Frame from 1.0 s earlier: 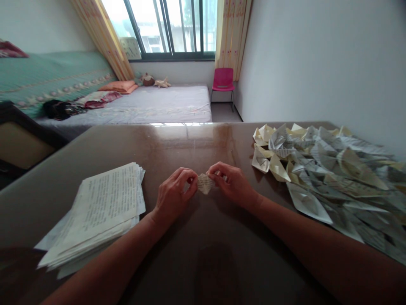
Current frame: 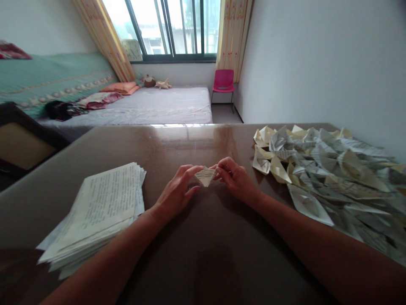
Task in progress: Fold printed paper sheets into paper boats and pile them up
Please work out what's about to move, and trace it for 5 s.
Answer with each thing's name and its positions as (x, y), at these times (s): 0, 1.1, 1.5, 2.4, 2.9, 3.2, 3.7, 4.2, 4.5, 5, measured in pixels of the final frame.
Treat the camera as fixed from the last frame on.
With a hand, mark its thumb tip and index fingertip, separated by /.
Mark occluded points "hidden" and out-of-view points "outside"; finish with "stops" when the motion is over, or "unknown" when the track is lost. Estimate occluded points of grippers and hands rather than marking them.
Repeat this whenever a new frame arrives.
small printed paper boat: (206, 176) (207, 177) (207, 177) (206, 179) (206, 183) (208, 187) stops
left hand: (198, 188)/(203, 172) (202, 181)/(194, 181) (200, 181)/(194, 179) (205, 186)/(200, 182) (194, 193)/(196, 184) (200, 190)/(202, 194) (200, 191)/(203, 192) (198, 188)/(200, 191) (200, 189)/(203, 193) (201, 189)/(203, 190)
right hand: (217, 171)/(219, 172) (209, 181)/(211, 178) (212, 180)/(214, 176) (208, 184)/(211, 185) (219, 187)/(218, 179) (218, 191)/(216, 189) (214, 184)/(211, 182) (216, 185)/(216, 183) (219, 186)/(216, 186) (211, 188)/(213, 191)

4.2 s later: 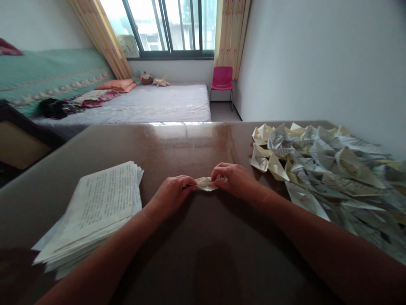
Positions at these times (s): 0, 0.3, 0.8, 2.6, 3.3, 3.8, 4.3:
small printed paper boat: (206, 184) (209, 186) (206, 186) (248, 136) (246, 139) stops
left hand: (196, 186)/(198, 189) (198, 188)/(201, 191) (199, 187)/(201, 189) (194, 181)/(200, 174) (125, 199)/(127, 185) unknown
right hand: (214, 183)/(214, 181) (217, 185)/(214, 185) (209, 187)/(211, 190) (250, 131)/(255, 130) (191, 191)/(195, 195) (194, 196)/(196, 199) (194, 198)/(196, 200)

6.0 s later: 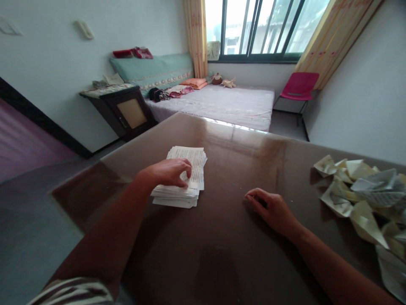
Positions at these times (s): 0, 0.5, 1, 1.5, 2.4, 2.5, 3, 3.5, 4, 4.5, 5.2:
printed paper sheet: (185, 175) (185, 175) (185, 175) (185, 175) (185, 175) (185, 175) (172, 167) (175, 167) (174, 166) (180, 157) (260, 194)
left hand: (187, 186)/(189, 181) (187, 187)/(186, 184) (195, 187)/(190, 183) (188, 177)/(188, 182) (189, 184)/(187, 183) (191, 186)/(192, 180) (182, 189)/(185, 181) (182, 189)/(185, 174) (183, 178)/(181, 171) (177, 147)/(177, 136) (236, 197)/(251, 193)
right hand: (248, 199)/(247, 202) (248, 200)/(248, 203) (248, 200)/(247, 202) (248, 200)/(247, 202) (200, 185)/(204, 187) (199, 184)/(204, 186) (192, 184)/(190, 175) (193, 161)/(195, 160) (191, 163)/(191, 164) (194, 155)/(201, 144) (268, 187)/(262, 186)

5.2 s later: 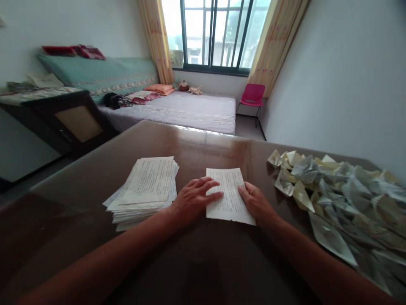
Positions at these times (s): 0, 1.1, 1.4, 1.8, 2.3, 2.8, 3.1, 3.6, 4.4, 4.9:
printed paper sheet: (227, 195) (223, 187) (223, 187) (223, 186) (223, 184) (223, 185) (224, 187) (222, 183) (229, 192) (229, 187)
left hand: (209, 202)/(222, 195) (214, 188)/(219, 186) (213, 187)/(217, 183) (212, 186)/(216, 182) (229, 212)/(234, 197) (221, 208)/(226, 196) (210, 201)/(212, 197) (208, 193)/(213, 190) (222, 199)/(226, 197) (214, 198)/(221, 199)
right hand: (236, 186)/(231, 187) (239, 189)/(235, 185) (239, 188)/(235, 185) (238, 188)/(236, 184) (239, 186)/(237, 184) (245, 206)/(241, 204) (246, 202)/(244, 205) (241, 195)/(239, 193) (243, 202)/(236, 200) (235, 184)/(241, 189)

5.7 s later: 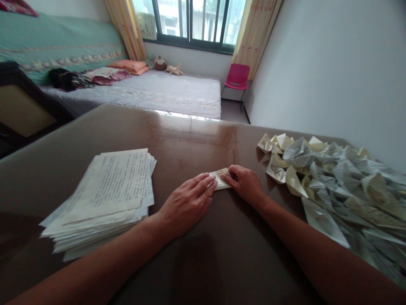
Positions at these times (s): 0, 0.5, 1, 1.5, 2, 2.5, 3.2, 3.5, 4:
printed paper sheet: (219, 179) (217, 179) (219, 179) (219, 179) (219, 180) (223, 176) (226, 185) (224, 188) (214, 187)
left hand: (210, 200)/(217, 186) (214, 210)/(218, 189) (213, 210)/(219, 190) (211, 207)/(216, 192) (208, 196)/(207, 192) (208, 198)/(210, 187) (205, 186)/(204, 173) (210, 199)/(216, 197) (210, 206)/(214, 201)
right hand: (223, 175)/(231, 180) (224, 175)/(231, 179) (228, 172)/(226, 164) (218, 213)/(224, 189) (228, 184)/(230, 174) (235, 180)/(235, 183) (230, 174)/(227, 165) (228, 177)/(226, 164) (228, 206)/(222, 205)

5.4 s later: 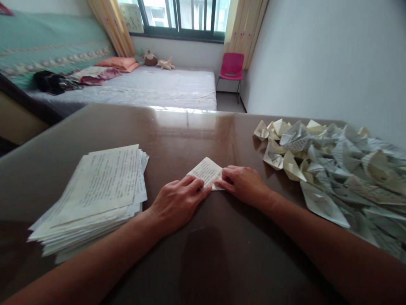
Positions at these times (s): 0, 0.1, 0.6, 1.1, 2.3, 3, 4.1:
left hand: (202, 197)/(212, 188) (202, 197)/(211, 190) (202, 197)/(211, 190) (200, 198)/(211, 190) (208, 204)/(212, 204) (201, 187)/(199, 190) (203, 185)/(198, 187)
right hand: (218, 182)/(227, 184) (218, 182)/(227, 184) (220, 193)/(215, 188) (240, 204)/(235, 204) (220, 199)/(214, 193) (220, 197)/(219, 193) (219, 199)/(216, 200)

